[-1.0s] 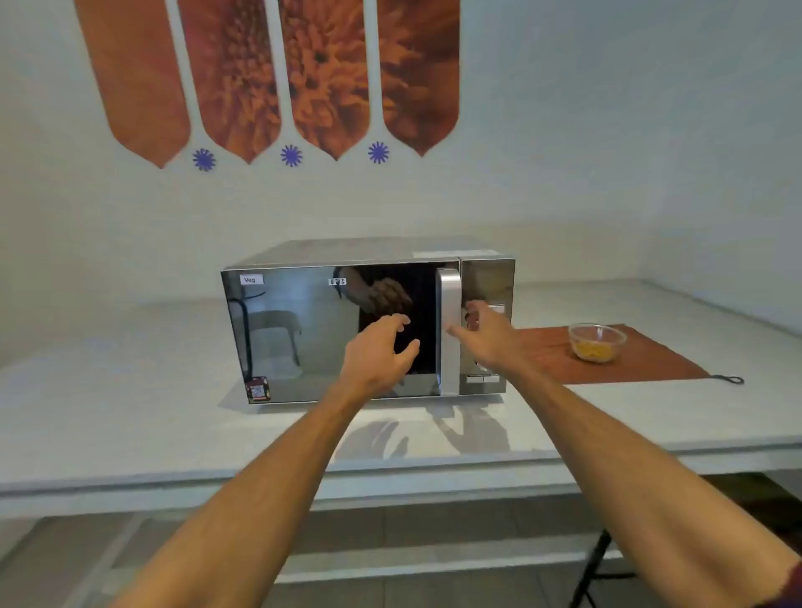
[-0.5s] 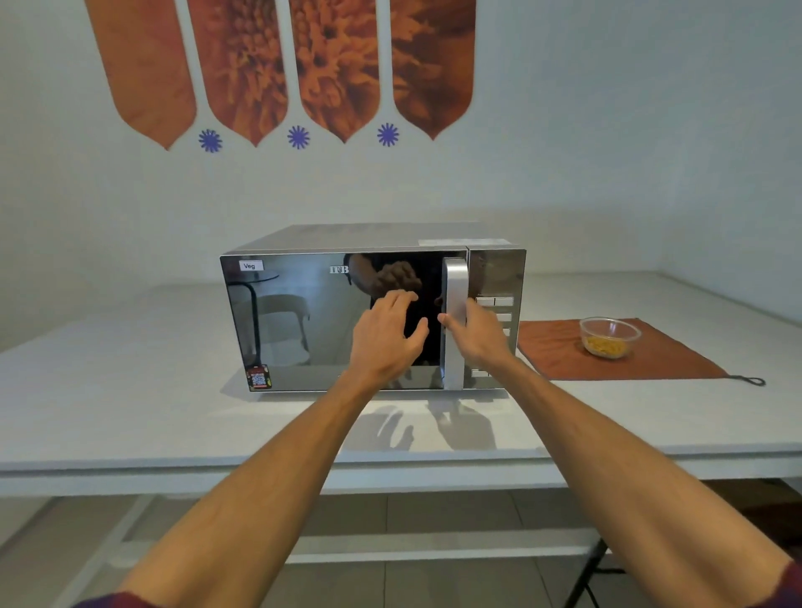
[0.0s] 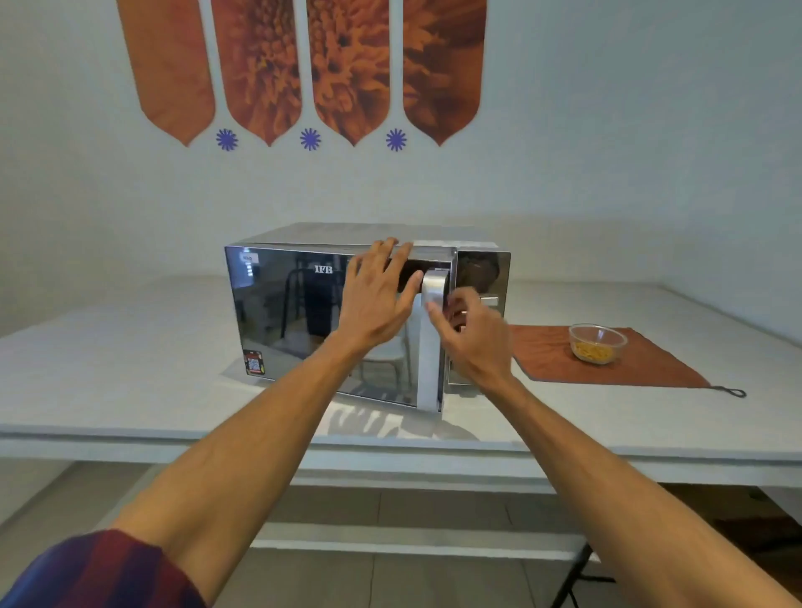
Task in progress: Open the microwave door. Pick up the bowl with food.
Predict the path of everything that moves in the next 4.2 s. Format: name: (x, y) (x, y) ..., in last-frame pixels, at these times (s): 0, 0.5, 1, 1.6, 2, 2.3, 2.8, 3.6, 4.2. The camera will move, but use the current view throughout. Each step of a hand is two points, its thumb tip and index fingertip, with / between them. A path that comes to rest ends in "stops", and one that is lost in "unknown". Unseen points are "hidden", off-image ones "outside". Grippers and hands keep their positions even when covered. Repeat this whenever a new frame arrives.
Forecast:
mirrored microwave door: (336, 326) (320, 342) (288, 359) (219, 366) (175, 364) stops
left hand: (416, 272)/(405, 247) (400, 264)/(387, 274) (295, 286)/(257, 331) (103, 308)/(44, 368) (332, 348)/(304, 342) (503, 357)/(483, 348) (602, 355)/(578, 350) (582, 332)/(583, 340) (568, 339)/(570, 344)
right hand: (428, 305)/(445, 302) (428, 295)/(424, 266) (350, 330)/(344, 308) (349, 375)/(358, 337) (425, 387)/(435, 349) (555, 380)/(559, 351) (620, 346)/(633, 339) (592, 344)/(609, 330) (582, 363)/(605, 337)

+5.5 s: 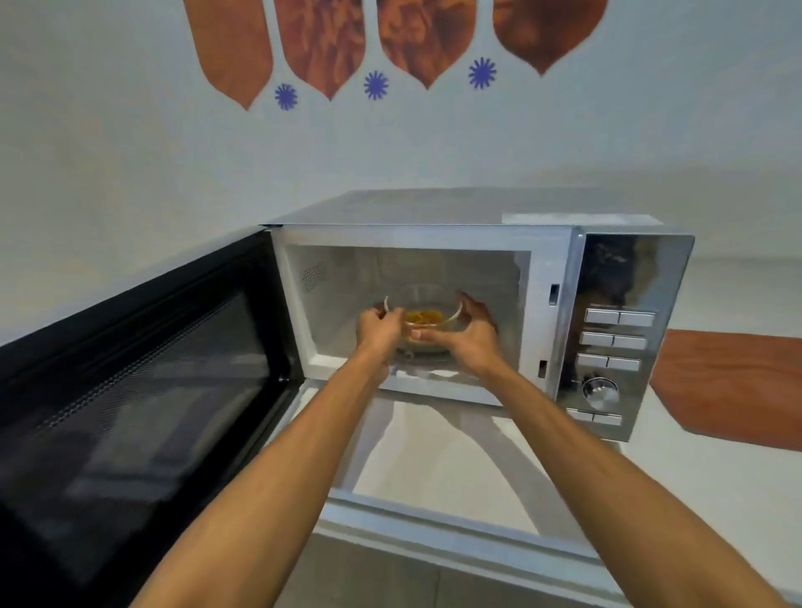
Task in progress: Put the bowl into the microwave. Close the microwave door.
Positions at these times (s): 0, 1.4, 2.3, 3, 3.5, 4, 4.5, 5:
mirrored microwave door: (144, 420) (144, 420) (144, 420) (156, 444) (292, 425) (373, 359) (389, 324) (393, 320)
clear bowl with yellow food: (424, 316) (425, 314) (378, 369) hidden hidden hidden hidden hidden
left hand: (399, 316)/(407, 314) (404, 293)/(393, 303) (298, 389)/(255, 297) outside (135, 374)/(180, 412) (435, 336)/(476, 266) (492, 296)/(505, 217) (498, 301)/(507, 217)
right hand: (417, 336)/(450, 301) (412, 314)/(461, 276) (366, 405)/(411, 297) (267, 466)/(315, 267) (111, 602)/(267, 370) (499, 382)/(535, 265) (551, 303)/(558, 240) (552, 295)/(558, 235)

